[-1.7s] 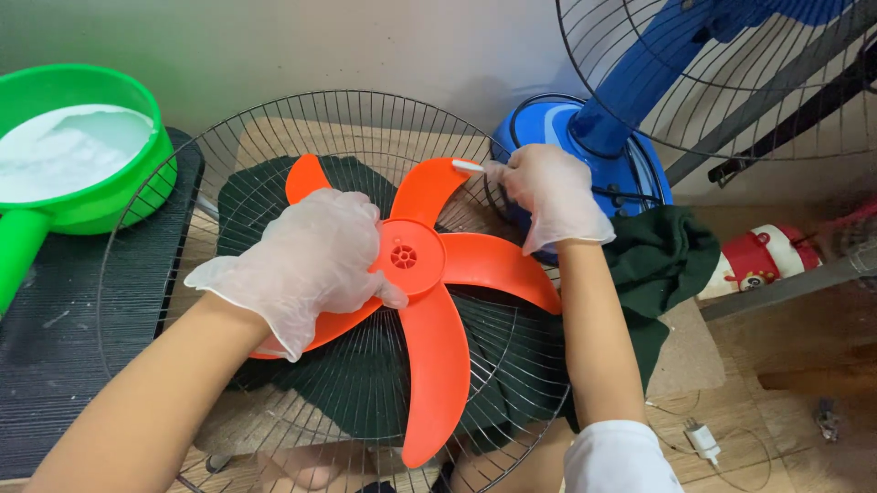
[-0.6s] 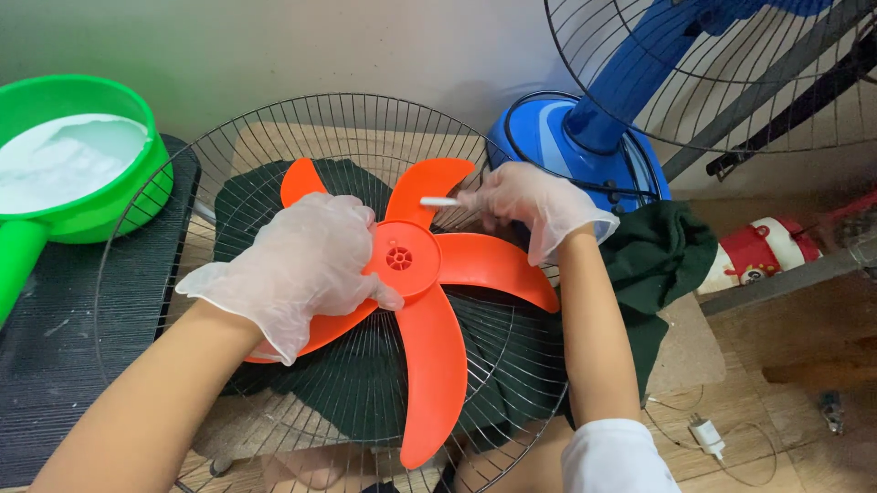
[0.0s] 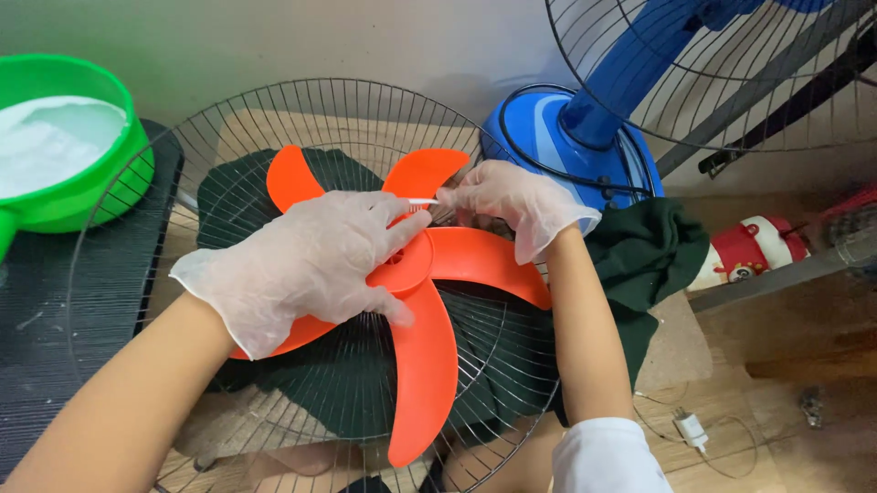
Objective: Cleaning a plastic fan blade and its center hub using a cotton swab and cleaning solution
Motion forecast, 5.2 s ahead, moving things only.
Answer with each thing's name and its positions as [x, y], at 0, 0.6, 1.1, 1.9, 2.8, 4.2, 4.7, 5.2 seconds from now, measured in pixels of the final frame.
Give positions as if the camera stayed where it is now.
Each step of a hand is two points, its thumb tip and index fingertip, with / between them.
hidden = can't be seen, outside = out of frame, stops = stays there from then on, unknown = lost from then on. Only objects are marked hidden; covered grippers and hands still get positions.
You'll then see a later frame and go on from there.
orange five-blade fan propeller: [392, 255] [391, 257] [382, 255] [376, 229] [360, 230] [348, 235] [346, 237] [351, 242]
small white toothbrush: [433, 201] [436, 198] [443, 178] [484, 89] [456, 133] [442, 152] [426, 155] [409, 169]
left hand: [396, 317]/[420, 214] [407, 311]/[377, 233] [413, 303]/[367, 239] [430, 291]/[384, 226] [423, 281]/[390, 216] [458, 300]/[453, 217] [432, 267]/[393, 217] [402, 241]/[337, 221]
right hand: [437, 194]/[460, 223] [442, 190]/[456, 216] [452, 170]/[476, 207] [500, 99]/[512, 121] [475, 138]/[484, 167] [458, 149]/[481, 183] [447, 159]/[461, 174] [428, 165]/[445, 190]

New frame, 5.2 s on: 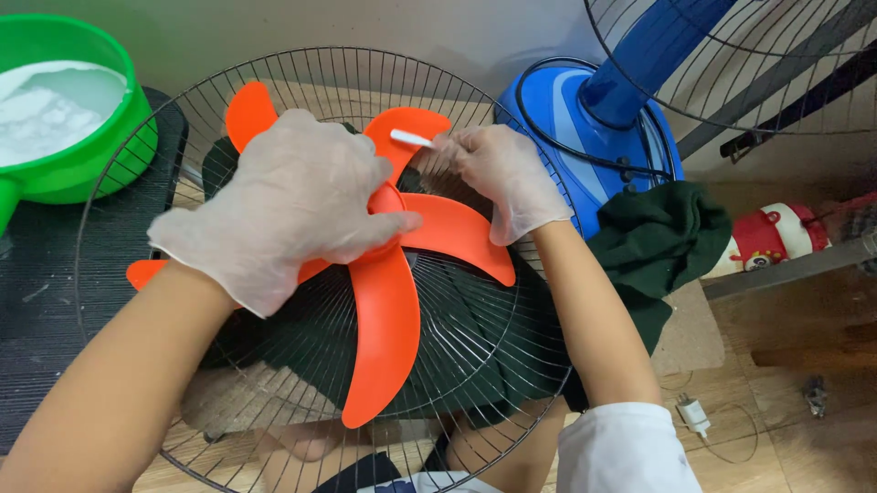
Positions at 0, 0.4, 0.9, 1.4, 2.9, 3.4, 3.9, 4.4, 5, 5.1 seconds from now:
small white toothbrush: [422, 142] [427, 139] [449, 119] [438, 117] [409, 128] [409, 159] [429, 145] [420, 162] [440, 141] [455, 129]
left hand: [412, 216]/[345, 193] [396, 253]/[342, 188] [378, 259]/[345, 194] [375, 263]/[297, 204] [372, 253]/[323, 187] [369, 251]/[328, 185] stops
right hand: [443, 138]/[459, 166] [443, 139]/[458, 163] [462, 123]/[479, 156] [450, 125]/[459, 151] [425, 144]/[435, 158] [421, 159]/[426, 180] [450, 145]/[460, 174] [445, 160]/[445, 186] [458, 150]/[467, 178] [473, 145]/[476, 164]

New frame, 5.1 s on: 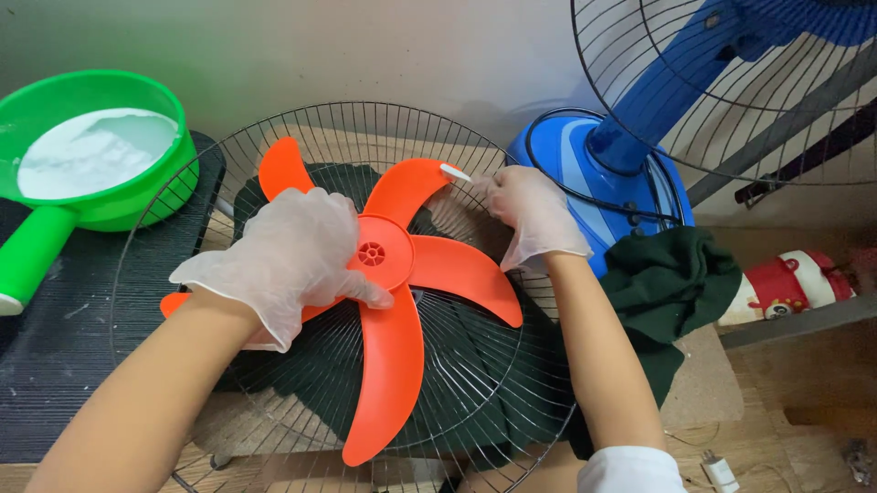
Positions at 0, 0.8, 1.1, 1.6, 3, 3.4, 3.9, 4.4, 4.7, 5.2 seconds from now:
small white toothbrush: [465, 178] [450, 173] [418, 204] [413, 207] [404, 202] [434, 179] [445, 174] [433, 177] [406, 200] [396, 205]
right hand: [482, 193]/[485, 210] [463, 185]/[466, 199] [425, 199]/[438, 220] [437, 208]/[440, 226] [435, 209]/[433, 213] [451, 197]/[454, 204] [458, 187]/[463, 199] [451, 193]/[454, 200] [431, 206]/[436, 210] [424, 212]/[429, 215]

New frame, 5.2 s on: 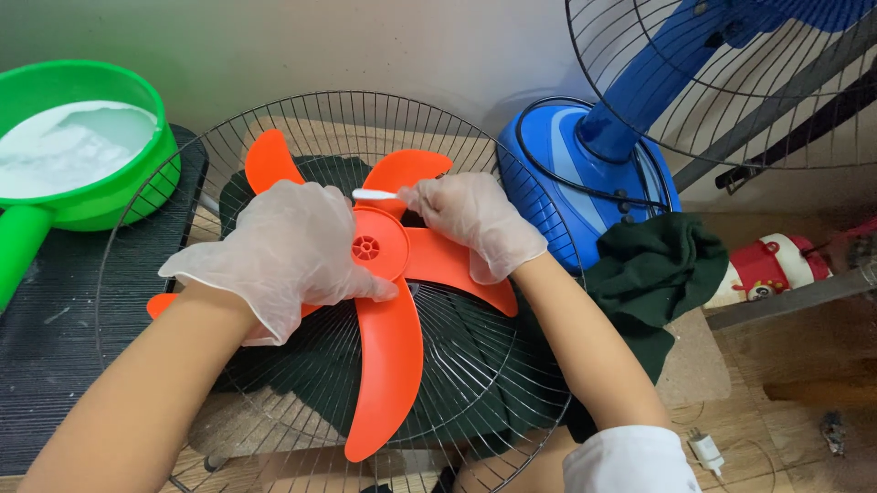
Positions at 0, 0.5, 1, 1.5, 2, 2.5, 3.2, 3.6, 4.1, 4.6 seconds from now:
small white toothbrush: [386, 196] [406, 182] [414, 171] [422, 171] [436, 175] [428, 173] [404, 200] [432, 169] [420, 187] [412, 194]
right hand: [415, 202]/[420, 205] [426, 194]/[435, 196] [421, 182]/[439, 201] [431, 177]/[445, 202] [491, 256]/[457, 197] [438, 176]/[451, 200] [419, 192]/[429, 199] [439, 172]/[461, 193] [431, 185]/[444, 208] [428, 188]/[448, 211]

